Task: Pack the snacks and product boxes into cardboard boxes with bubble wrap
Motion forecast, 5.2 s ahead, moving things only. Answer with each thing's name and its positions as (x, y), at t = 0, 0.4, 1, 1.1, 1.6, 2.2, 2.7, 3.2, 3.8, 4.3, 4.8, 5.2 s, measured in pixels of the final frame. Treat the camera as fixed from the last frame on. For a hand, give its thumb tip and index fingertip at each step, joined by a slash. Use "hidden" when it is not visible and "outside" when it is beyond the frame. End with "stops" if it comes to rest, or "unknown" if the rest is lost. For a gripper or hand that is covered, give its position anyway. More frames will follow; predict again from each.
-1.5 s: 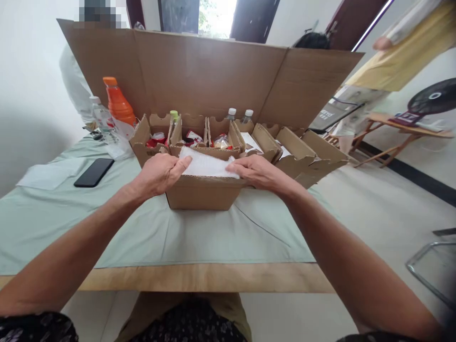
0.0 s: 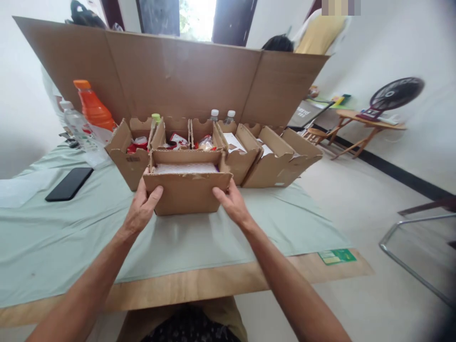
open cardboard box with purple packs: (187, 186) (167, 231) (170, 241) (174, 225) (172, 210) (42, 223) (34, 220) (87, 157) (97, 160) stops
bubble wrap sheet: (185, 168) (170, 226) (172, 232) (175, 215) (172, 204) (46, 214) (30, 214) (91, 149) (101, 142) stops
left hand: (161, 184)/(152, 166) (135, 250)/(114, 224) (131, 261)/(108, 231) (136, 253)/(112, 222) (133, 247)/(106, 217) (45, 265)/outside (69, 246)/outside (113, 182)/(56, 172) (115, 192)/(86, 180) (140, 228)/(137, 214) (193, 222)/(189, 206) (213, 223)/(216, 209)
right hand: (216, 187)/(220, 171) (214, 239)/(225, 205) (220, 253)/(234, 213) (221, 242)/(234, 205) (212, 226)/(223, 197) (106, 196)/(117, 168) (108, 198)/(112, 177) (118, 215)/(112, 213) (115, 219)/(112, 217) (147, 316)/(143, 295) (268, 241)/(262, 227) (271, 246)/(262, 230)

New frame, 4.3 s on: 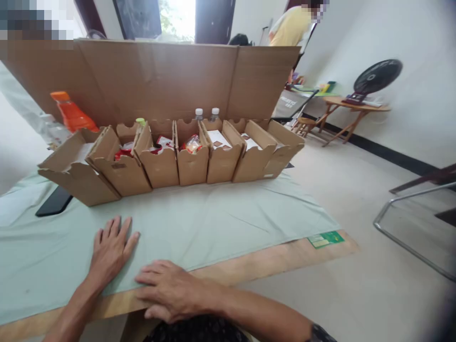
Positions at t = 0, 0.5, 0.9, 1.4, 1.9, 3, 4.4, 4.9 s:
bubble wrap sheet: hidden (284, 146) (284, 146) (284, 146) (281, 150) (229, 203) (208, 233) (208, 233)
left hand: (132, 234)/(129, 220) (184, 221)/(180, 206) (206, 221)/(208, 206) (210, 223)/(211, 206) (212, 221)/(211, 205) (210, 224)/(210, 220) (219, 254)/(222, 231) (219, 245)/(220, 229)
right hand: (142, 318)/(138, 298) (259, 232)/(253, 219) (263, 237)/(253, 222) (303, 149)/(293, 148) (278, 144)/(276, 144) (271, 195)/(271, 200) (240, 131)/(238, 134) (231, 131)/(235, 131)

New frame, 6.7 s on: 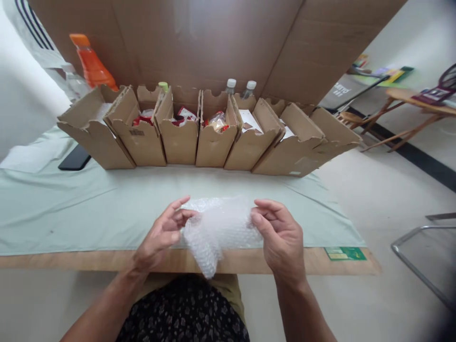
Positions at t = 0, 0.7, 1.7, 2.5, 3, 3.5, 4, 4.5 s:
bubble wrap sheet: (221, 231) (231, 218) (221, 210) stops
bubble wrap sheet: hidden hidden hidden hidden (258, 146) (211, 216) (203, 240) (208, 236)
left hand: (188, 233)/(192, 197) (181, 207)/(184, 204) (204, 221)/(212, 221) (203, 222)/(213, 220) (208, 213)/(212, 203) (203, 232)/(198, 201) (204, 227)/(194, 234) (203, 246)/(200, 208)
right hand: (249, 212)/(249, 204) (286, 207)/(285, 204) (247, 137)/(241, 139) unknown

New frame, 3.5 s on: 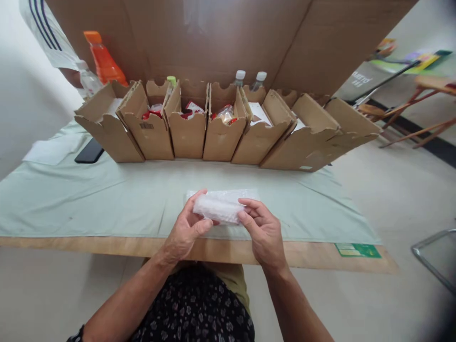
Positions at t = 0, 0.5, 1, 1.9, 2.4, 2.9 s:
bubble wrap sheet: (219, 208) (211, 231) (216, 226) (226, 209) stops
left hand: (212, 221)/(207, 193) (213, 217)/(203, 225) (213, 233)/(210, 197) (200, 207)/(203, 189) (226, 237)/(229, 212) (224, 235)/(228, 212)
right hand: (238, 210)/(237, 203) (217, 234)/(217, 220) (233, 228)/(227, 232) (282, 179)/(284, 170) (230, 125)/(225, 126) unknown

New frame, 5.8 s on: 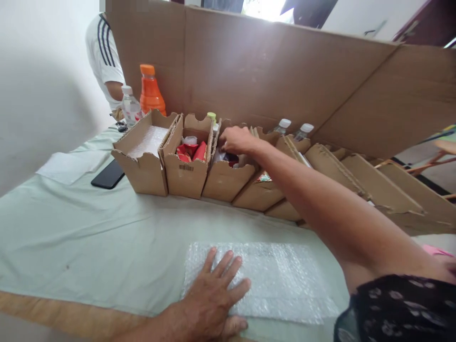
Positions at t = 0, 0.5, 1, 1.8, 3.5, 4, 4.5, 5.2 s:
bubble wrap sheet: (222, 152) (275, 263) (253, 296) (241, 289) (274, 251) (274, 251) (274, 251) hidden
bubble wrap sheet: (190, 142) (190, 142) hidden hidden (188, 137) (189, 130) (223, 271) (278, 318)
left hand: (249, 329)/(251, 283) (245, 300)/(244, 254) outside/(293, 316) (249, 301)/(239, 276) (250, 301)/(242, 273) (251, 302)/(244, 272) (204, 277)/(228, 253) outside/(234, 319)
right hand: (219, 149)/(220, 148) (367, 296)/(342, 274) (302, 312)/(296, 303) outside/(294, 299) (190, 134)/(192, 137) (194, 126)/(196, 128) (254, 317)/(238, 317) (360, 340)/(329, 328)

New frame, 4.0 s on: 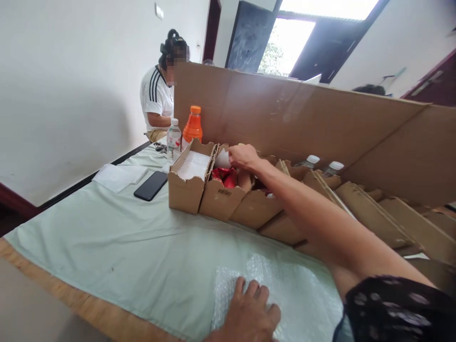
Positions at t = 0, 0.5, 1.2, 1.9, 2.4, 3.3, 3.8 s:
bubble wrap sheet: (194, 166) (194, 166) (194, 166) (194, 166) (194, 166) (199, 159) (312, 267)
bubble wrap sheet: (223, 159) (267, 307) outside outside (289, 324) stops
left hand: outside/(273, 315) (255, 306)/(266, 287) outside (275, 329)/(284, 301) outside/(276, 306) (208, 158)/(200, 157) (309, 305)/(293, 290)
right hand: (228, 157)/(229, 158) outside outside outside/(370, 321) (313, 323)/(300, 291) (300, 318)/(288, 290) (328, 330)/(310, 299)

